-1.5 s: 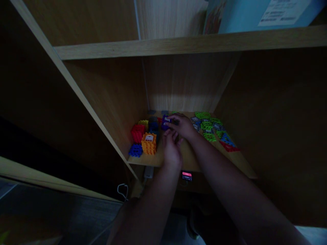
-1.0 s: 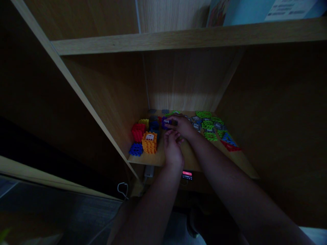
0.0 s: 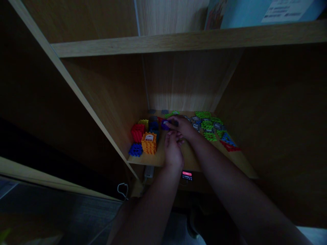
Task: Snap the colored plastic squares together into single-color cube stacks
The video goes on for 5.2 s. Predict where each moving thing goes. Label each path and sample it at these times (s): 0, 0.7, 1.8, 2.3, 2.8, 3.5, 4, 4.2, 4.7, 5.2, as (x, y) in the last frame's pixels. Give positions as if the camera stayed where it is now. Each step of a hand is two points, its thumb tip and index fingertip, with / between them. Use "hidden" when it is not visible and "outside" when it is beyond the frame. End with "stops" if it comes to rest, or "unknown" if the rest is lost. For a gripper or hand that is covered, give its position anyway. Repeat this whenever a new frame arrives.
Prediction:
gray square tile with white sticker: hidden hidden hidden hidden hidden hidden (187, 111) (189, 111) (181, 122) (170, 135)
plain gray square tile: (152, 112) (152, 112) (152, 113) (163, 113) (176, 113) stops
left hand: (175, 132)/(176, 133) (208, 166)/(203, 164) (212, 163)/(209, 161) (209, 166)/(203, 164) (204, 162)/(202, 162) (202, 161)/(200, 162) (202, 161)/(200, 162) (202, 160)/(200, 162) (196, 152)/(193, 155) (208, 163)/(205, 164)
right hand: (167, 123)/(167, 121) (150, 112)/(155, 121) (151, 116)/(152, 114) unknown

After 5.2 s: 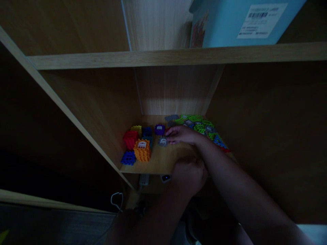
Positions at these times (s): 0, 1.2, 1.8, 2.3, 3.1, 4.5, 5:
plain gray square tile: hidden (178, 128) (179, 129) (176, 123) (171, 137) (168, 133) (167, 135)
left hand: (202, 167)/(199, 169) (173, 148)/(165, 142) (175, 149)/(166, 140) (174, 149)/(167, 138) (174, 147)/(175, 142) (168, 142)/(171, 139) (168, 141)/(167, 135)
right hand: (166, 141)/(166, 137) (177, 133)/(180, 129) (177, 134)/(178, 130) (176, 130)/(177, 123) (172, 136)/(172, 135) (171, 139)/(168, 132) (171, 143)/(167, 133)

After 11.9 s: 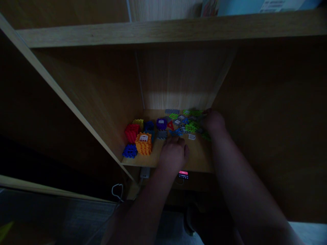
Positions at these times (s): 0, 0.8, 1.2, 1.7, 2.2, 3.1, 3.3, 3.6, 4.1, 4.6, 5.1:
gray square tile with white sticker: (204, 116) (180, 122) (181, 124) (177, 125) (173, 124) (170, 124) (168, 126) (164, 129) (163, 132) stops
left hand: (185, 146)/(184, 147) (181, 141)/(181, 126) (184, 143)/(183, 129) (183, 140)/(181, 127) (188, 142)/(178, 124) (194, 148)/(189, 133) (207, 162)/(201, 162) (209, 165)/(199, 168) stops
right hand: (200, 117)/(202, 114) (180, 129)/(179, 120) (180, 121)/(180, 120) (179, 127)/(176, 121) (177, 133)/(173, 124) (172, 132)/(171, 122) (168, 134)/(167, 125) (164, 137)/(164, 128) (162, 139)/(162, 130) stops

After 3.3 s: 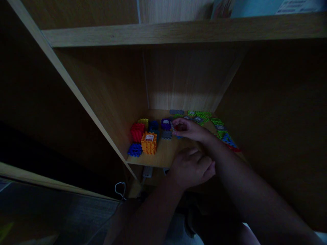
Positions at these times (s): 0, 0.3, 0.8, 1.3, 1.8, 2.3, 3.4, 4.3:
gray square tile with white sticker: (172, 126) (168, 129) (167, 132) stops
left hand: (213, 163)/(206, 163) (215, 166)/(205, 169) (215, 167)/(205, 169) (215, 167)/(205, 169) (214, 167)/(205, 168) (214, 167)/(206, 168) (214, 166)/(204, 168) (195, 148)/(193, 147)
right hand: (173, 134)/(172, 125) (168, 137)/(169, 128) (167, 139)/(167, 130) (167, 139)/(167, 131) (166, 139)/(167, 132) (166, 141)/(166, 132) (179, 124)/(175, 123) (179, 124)/(183, 124)

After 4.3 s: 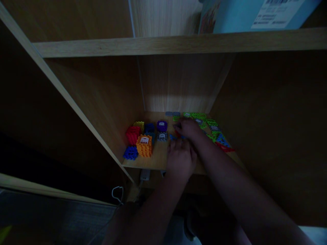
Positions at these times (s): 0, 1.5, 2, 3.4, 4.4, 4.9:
plain gray square tile: (177, 126) (176, 126) (171, 126) (163, 135) stops
left hand: (191, 150)/(188, 149) (184, 142)/(178, 128) (178, 139)/(173, 129) (211, 169)/(201, 173) (200, 154)/(197, 151) (198, 153)/(192, 146)
right hand: (175, 126)/(179, 126) (178, 120)/(178, 122) (176, 135)/(171, 121) (163, 142)/(164, 133) (195, 121)/(196, 123) unknown

